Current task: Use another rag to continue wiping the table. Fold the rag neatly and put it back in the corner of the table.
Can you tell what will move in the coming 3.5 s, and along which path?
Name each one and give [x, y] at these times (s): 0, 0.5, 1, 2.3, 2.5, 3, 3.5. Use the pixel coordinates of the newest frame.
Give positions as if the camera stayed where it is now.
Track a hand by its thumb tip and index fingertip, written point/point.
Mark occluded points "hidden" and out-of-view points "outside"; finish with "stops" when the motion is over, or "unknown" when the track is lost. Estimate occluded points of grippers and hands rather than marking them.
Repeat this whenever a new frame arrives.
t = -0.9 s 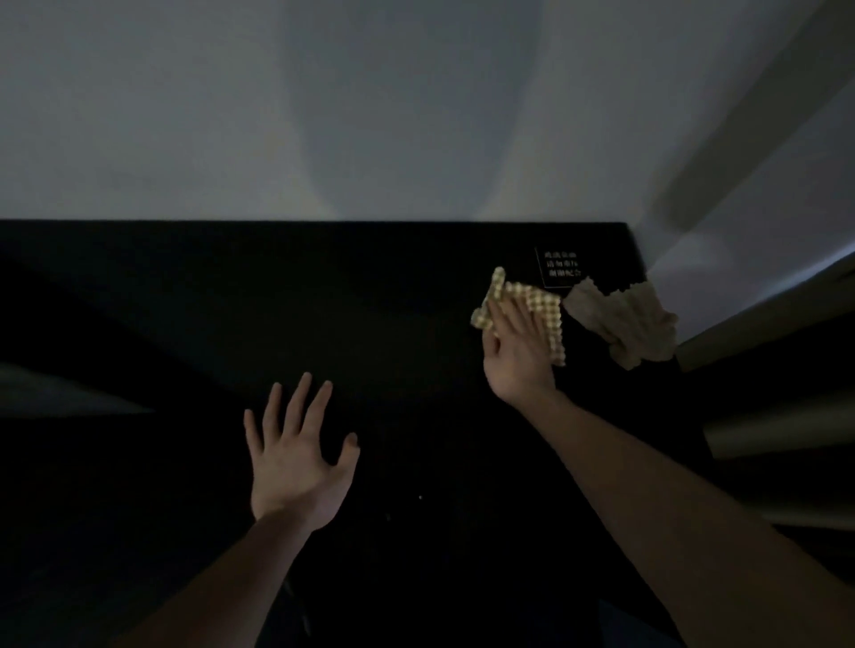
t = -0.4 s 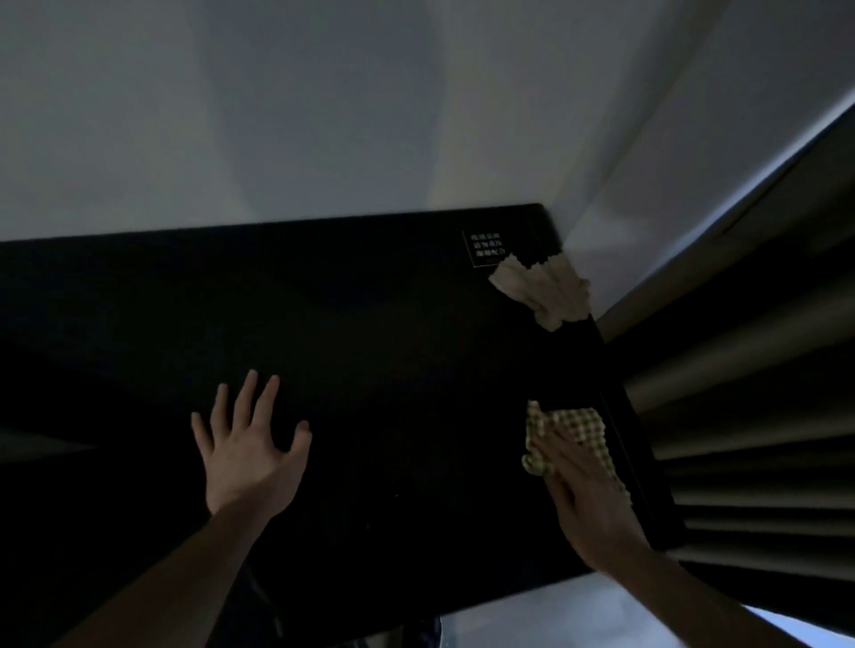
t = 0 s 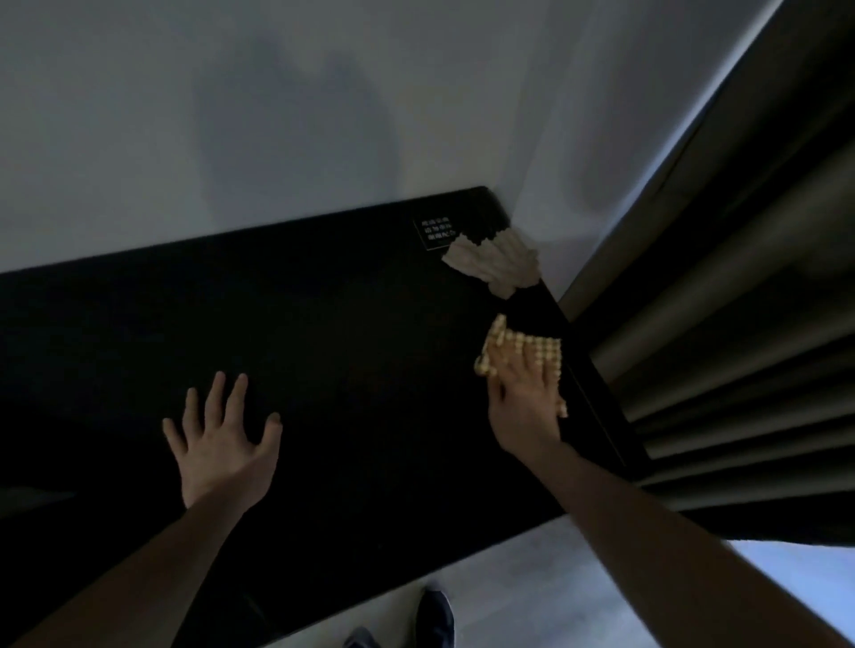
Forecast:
yellow checkered rag: [524, 361] [535, 535] [543, 560] [484, 225] [463, 199] stops
left hand: [272, 409]/[241, 376] [333, 477]/[313, 425] [447, 600]/[426, 497] [460, 205]/[448, 205] [435, 174]/[421, 176] [489, 263]/[484, 245] [464, 282]/[466, 248]
right hand: [497, 380]/[494, 344] [520, 549]/[503, 512] [619, 493]/[562, 486] [496, 203]/[493, 203] [479, 174]/[479, 180] [500, 265]/[501, 239] [487, 289]/[484, 257]

